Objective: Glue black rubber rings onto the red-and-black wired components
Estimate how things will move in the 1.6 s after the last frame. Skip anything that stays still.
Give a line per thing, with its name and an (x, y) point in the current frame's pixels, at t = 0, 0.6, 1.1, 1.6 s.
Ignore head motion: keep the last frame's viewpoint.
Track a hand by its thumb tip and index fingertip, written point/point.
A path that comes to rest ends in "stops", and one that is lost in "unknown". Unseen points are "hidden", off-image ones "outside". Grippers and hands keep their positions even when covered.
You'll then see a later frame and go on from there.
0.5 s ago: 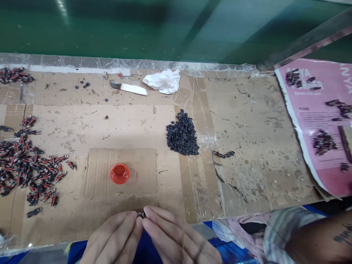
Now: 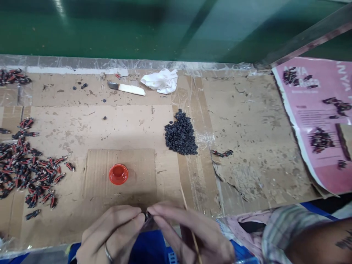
thin wooden stick: (191, 226) (251, 176) (212, 197) (175, 189)
red-and-black wired component: (147, 216) (219, 151) (213, 144) (213, 144)
red-and-black wired component: hidden (66, 168) (73, 174) (84, 198)
right hand: (155, 224)/(152, 212) (239, 152)/(230, 141) (153, 185)/(138, 188) (122, 177)/(122, 184)

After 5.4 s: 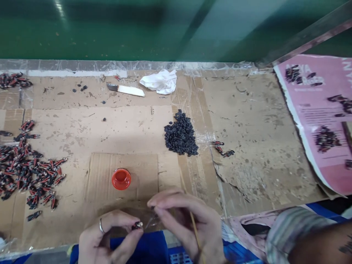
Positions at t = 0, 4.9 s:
thin wooden stick: (196, 236) (211, 179)
right hand: (154, 209)/(156, 210) (191, 159)/(188, 157)

